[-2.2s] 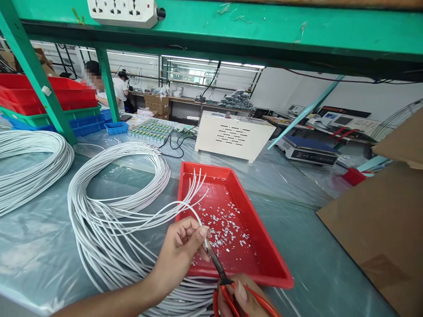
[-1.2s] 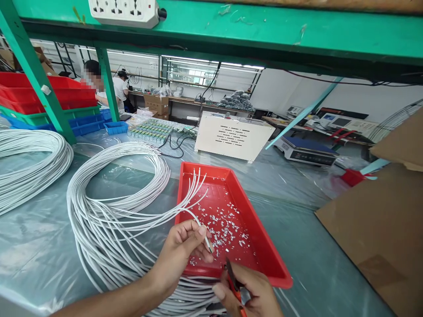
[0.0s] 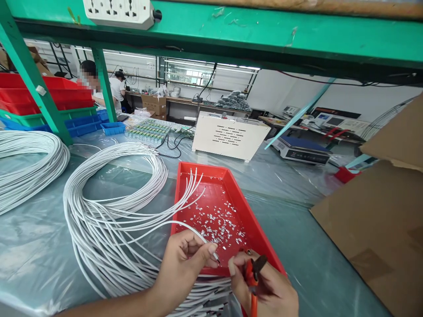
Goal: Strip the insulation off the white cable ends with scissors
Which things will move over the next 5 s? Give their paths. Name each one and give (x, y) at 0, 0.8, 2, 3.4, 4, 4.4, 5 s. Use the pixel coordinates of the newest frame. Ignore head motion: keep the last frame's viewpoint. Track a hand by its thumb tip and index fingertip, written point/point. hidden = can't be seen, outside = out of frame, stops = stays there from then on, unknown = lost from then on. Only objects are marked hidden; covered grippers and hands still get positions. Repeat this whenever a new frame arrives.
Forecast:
orange-handled scissors: (252, 278) (234, 287) (258, 269) (262, 261) (272, 267) (266, 268) (268, 276)
white cable: hidden hidden hidden (216, 243) (221, 248) (224, 247) (227, 250)
left hand: (219, 244)/(213, 256) (222, 249)/(217, 263) (220, 288)/(218, 307) (235, 243)/(241, 259) (236, 252)/(239, 254) (236, 251)/(241, 249) (229, 258)/(242, 253)
right hand: (229, 264)/(231, 269) (223, 273)/(222, 282) (238, 252)/(246, 262) (240, 247)/(237, 237) (245, 250)/(241, 247) (243, 252)/(241, 247) (243, 255)/(242, 253)

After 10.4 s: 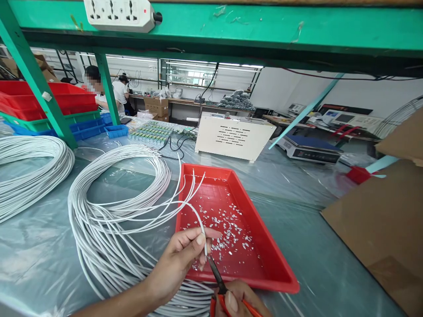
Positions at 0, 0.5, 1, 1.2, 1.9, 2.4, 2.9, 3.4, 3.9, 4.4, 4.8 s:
orange-handled scissors: hidden hidden (246, 285) (245, 280) (242, 279) (241, 287) (251, 267) (245, 280) (241, 283) (236, 289) (250, 283)
white cable: (201, 225) (202, 225) (203, 233) (205, 239) (203, 242) (204, 243) (206, 238) (205, 242) (204, 247) (204, 244) (207, 238)
left hand: (207, 234)/(221, 236) (207, 235)/(220, 237) (215, 245)/(223, 245) (219, 252)/(227, 250) (220, 260)/(232, 259) (223, 258)/(229, 260) (221, 247)/(226, 254) (221, 256)/(231, 254) (221, 264)/(237, 264) (222, 259)/(235, 261) (222, 248)/(228, 254)

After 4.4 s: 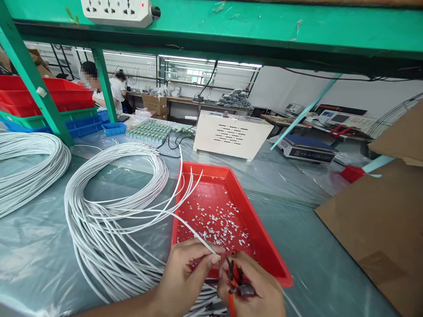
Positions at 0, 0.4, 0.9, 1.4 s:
orange-handled scissors: (233, 284) (246, 278) (240, 285) (235, 284)
left hand: (219, 255)/(231, 257) (219, 244)/(225, 250) (220, 247)/(220, 263) (219, 253)/(222, 263)
right hand: (225, 271)/(222, 276) (231, 262)/(232, 268) (228, 267)/(226, 276) (226, 268)/(223, 276)

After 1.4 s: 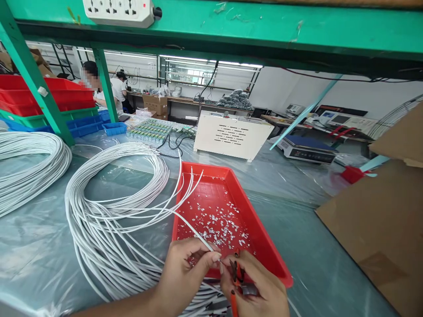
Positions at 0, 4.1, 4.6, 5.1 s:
white cable: hidden (197, 222) (197, 224) (204, 235)
left hand: (219, 252)/(222, 263) (207, 227)/(205, 243) (207, 227)/(206, 245) (217, 244)/(211, 260)

